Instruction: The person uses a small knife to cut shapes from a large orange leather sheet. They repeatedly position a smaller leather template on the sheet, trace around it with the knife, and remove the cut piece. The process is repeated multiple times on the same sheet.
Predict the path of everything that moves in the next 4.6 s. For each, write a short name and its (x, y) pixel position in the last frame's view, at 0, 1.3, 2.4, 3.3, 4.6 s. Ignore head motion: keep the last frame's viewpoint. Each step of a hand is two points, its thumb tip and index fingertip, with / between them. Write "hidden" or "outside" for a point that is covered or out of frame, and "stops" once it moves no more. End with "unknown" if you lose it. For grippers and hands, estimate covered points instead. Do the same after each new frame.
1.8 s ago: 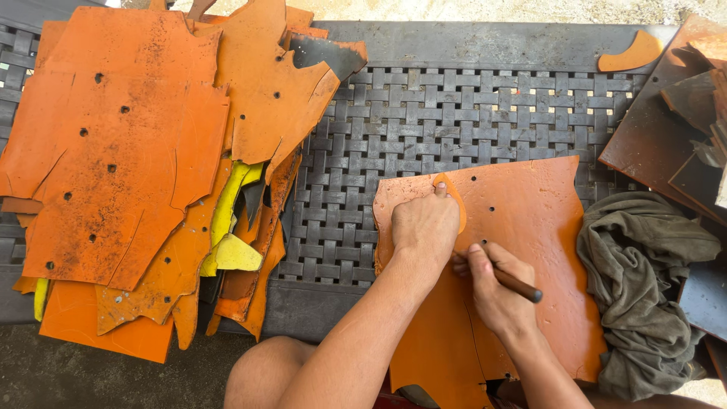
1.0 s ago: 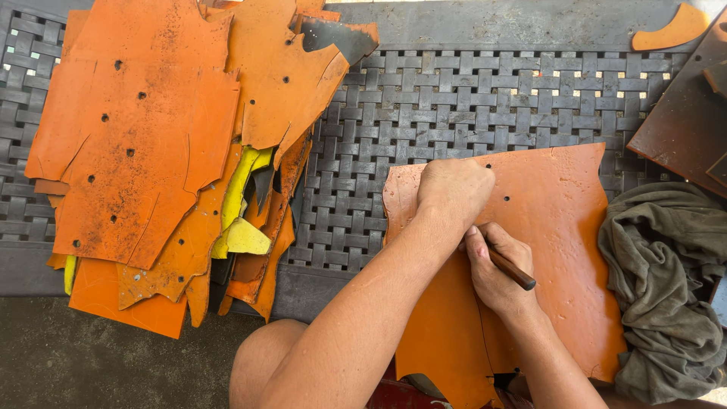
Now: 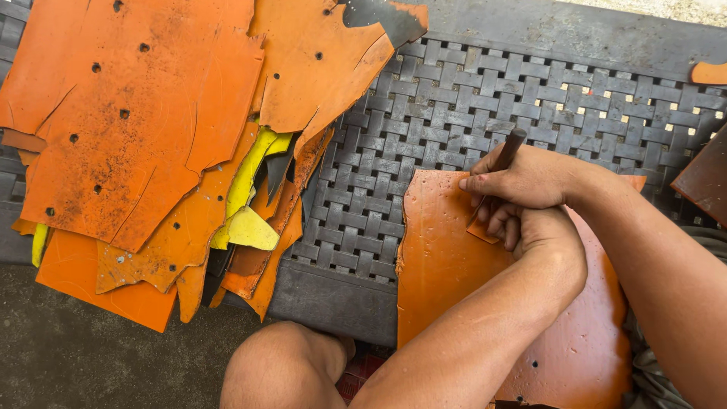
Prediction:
wooden-handled scribing knife: (500, 166) (509, 126) (678, 338) (616, 294) (572, 251)
small curved orange template: (483, 225) (487, 217) (450, 236) (490, 242) (536, 218)
left hand: (510, 236)/(506, 237) (501, 230)/(502, 204) (450, 277)/(454, 241) (491, 280)/(491, 230) (532, 253)/(514, 193)
right hand: (460, 181)/(476, 204) (474, 140)/(482, 159) (622, 326)/(617, 305) (577, 292)/(577, 265) (540, 267)/(552, 233)

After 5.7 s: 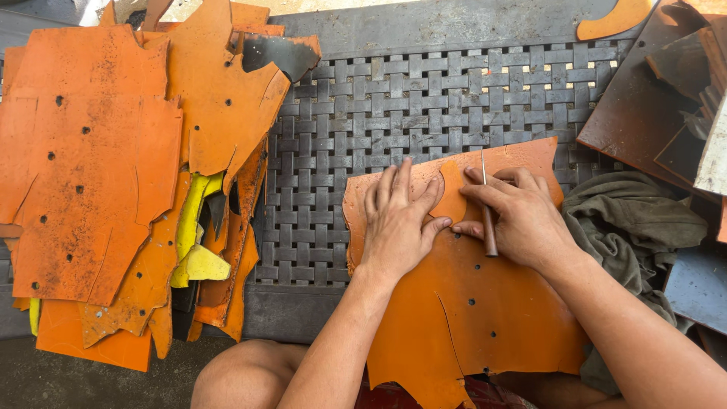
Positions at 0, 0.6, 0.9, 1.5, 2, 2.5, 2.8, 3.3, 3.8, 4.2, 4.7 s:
wooden-handled scribing knife: (487, 212) (500, 213) (502, 208) (485, 216) (516, 190) (488, 204) (499, 204) (495, 212) (487, 208) (484, 225) (488, 217)
small curved orange template: (453, 190) (464, 193) (462, 186) (459, 207) (445, 186) (455, 190) (451, 188) (454, 190) (451, 209) (447, 194) (445, 206)
left hand: (448, 223)/(442, 184) (457, 220)/(444, 184) (458, 224)/(438, 179) (454, 224)/(447, 183) (434, 201)/(425, 212) (457, 225)/(444, 184) (456, 222)/(431, 180) (451, 221)/(443, 180) (414, 191)/(410, 167) (441, 216)/(432, 180) (437, 227)/(437, 189)
right hand: (459, 231)/(468, 192) (481, 231)/(473, 197) (493, 213)/(479, 191) (468, 230)/(477, 206) (486, 190)/(511, 189) (462, 217)/(484, 203) (471, 227)/(490, 203) (470, 227)/(494, 212) (469, 220)/(487, 205) (458, 234)/(474, 217) (460, 237)/(487, 220)

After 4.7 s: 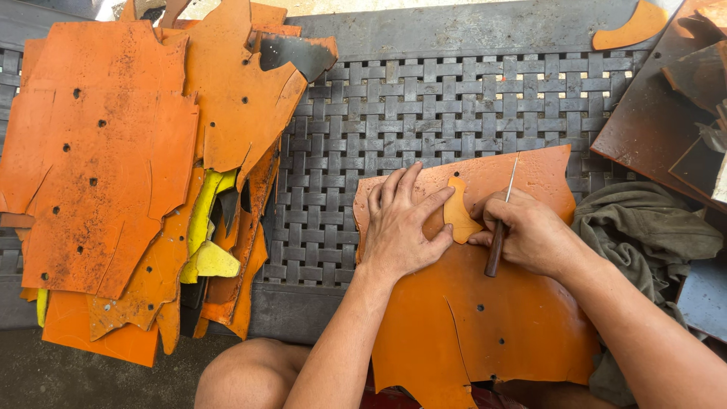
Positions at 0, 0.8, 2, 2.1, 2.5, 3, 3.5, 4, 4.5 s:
wooden-handled scribing knife: (501, 225) (516, 215) stops
left hand: (449, 233)/(450, 195) (464, 233)/(449, 192) (463, 233)/(448, 192) (463, 234)/(449, 193) (462, 234)/(448, 193) (463, 233)/(449, 193) (465, 233)/(449, 192) (465, 234)/(448, 193) (472, 231)/(449, 191)
right hand: (472, 244)/(500, 227) (489, 226)/(519, 220) (488, 226)/(520, 222) (487, 226)/(520, 222) (486, 227)/(518, 221) (488, 226)/(520, 220) (490, 225)/(520, 220) (489, 224)/(521, 220) (488, 226)/(514, 216)

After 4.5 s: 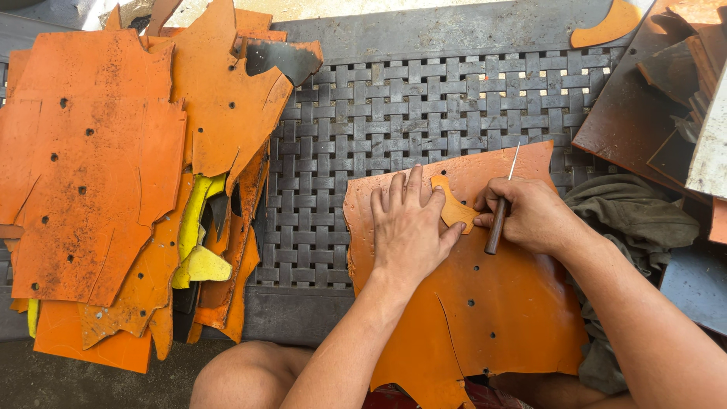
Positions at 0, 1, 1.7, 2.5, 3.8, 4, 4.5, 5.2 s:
wooden-handled scribing knife: (502, 207) (468, 122) (485, 147) (499, 192) (529, 280) (496, 288) (599, 283) (685, 266)
small curved orange template: (452, 206) (451, 202) (451, 201) (452, 197) (473, 217) (467, 211) (453, 196) (433, 177)
left hand: (462, 228)/(439, 189) (454, 218)/(428, 192) (454, 219)/(437, 220) (457, 213)/(437, 215) (453, 210)/(450, 208) (463, 206)/(461, 196) (461, 220)/(459, 204) (469, 214)/(465, 200)
right hand: (478, 223)/(503, 213) (438, 123)/(442, 153) (457, 139)/(453, 165) (471, 169)/(463, 184) (501, 243)/(485, 244) (474, 252)/(467, 248) (556, 250)/(532, 241) (643, 193)/(601, 194)

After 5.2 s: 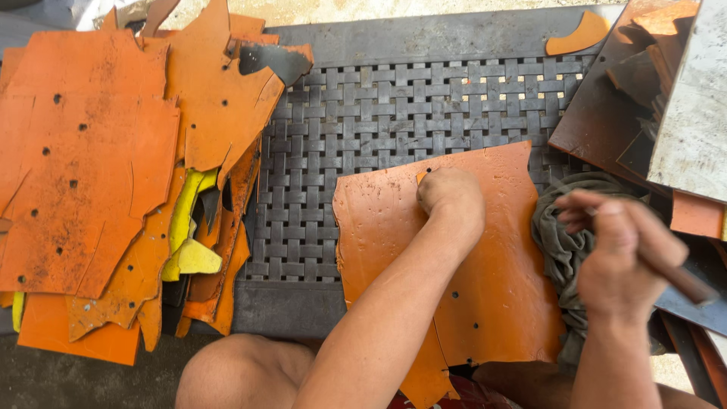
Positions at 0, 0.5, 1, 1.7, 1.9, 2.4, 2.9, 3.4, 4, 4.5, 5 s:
wooden-handled scribing knife: (647, 258) (413, 171) (400, 166) (574, 211) (548, 247) (538, 260) (492, 282) (470, 276) (443, 254) (447, 242) (444, 239)
small curved orange template: (423, 178) (442, 217) (436, 206) (428, 220) (377, 254) (359, 241) (328, 228) (407, 265) (419, 221) (418, 210) (417, 207)
large orange sheet with a row of holes: (448, 267) (448, 267) (448, 267) (448, 267) (456, 265) (452, 269) (415, 278) (402, 289) (396, 294) stops
left hand: (456, 214)/(453, 200) (455, 210)/(451, 190) (450, 212)/(447, 188) (418, 252)/(413, 220) (404, 302)/(367, 285) (353, 261)/(341, 241) (329, 261)/(303, 227) (387, 281)/(398, 247) (408, 246)/(402, 220) (406, 244)/(401, 203) (394, 235)/(407, 209)
right hand: (611, 191)/(575, 193) (394, 198)/(419, 194) (389, 189)/(407, 184) (530, 213)/(539, 195) (517, 259)/(546, 231) (509, 258)/(542, 249) (459, 291)/(512, 270) (448, 264)/(466, 261) (426, 254)/(426, 237) (436, 236)/(426, 225) (454, 241)/(426, 222)

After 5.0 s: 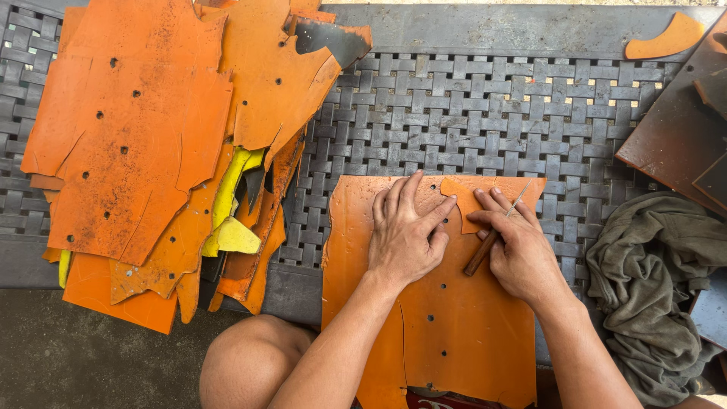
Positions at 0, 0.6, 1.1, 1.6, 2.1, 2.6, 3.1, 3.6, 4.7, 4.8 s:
wooden-handled scribing knife: (491, 237) (490, 237) (487, 237) (488, 236) (480, 241) (487, 235) (537, 178) (504, 218) (506, 157) (508, 159)
left hand: (438, 229)/(454, 203) (437, 228)/(452, 203) (437, 228)/(451, 201) (438, 227)/(452, 202) (451, 229)/(447, 201) (452, 226)/(452, 199) (452, 238)/(451, 204) (462, 226)/(453, 202) (454, 232)/(451, 197) (453, 231)/(452, 198)
right hand: (501, 240)/(473, 218) (503, 244)/(473, 218) (502, 243)/(472, 218) (503, 243)/(472, 218) (496, 246)/(471, 221) (491, 246)/(481, 229) (501, 154)/(485, 163) (473, 208)/(473, 200) (462, 149)/(463, 170) (466, 153)/(468, 173)

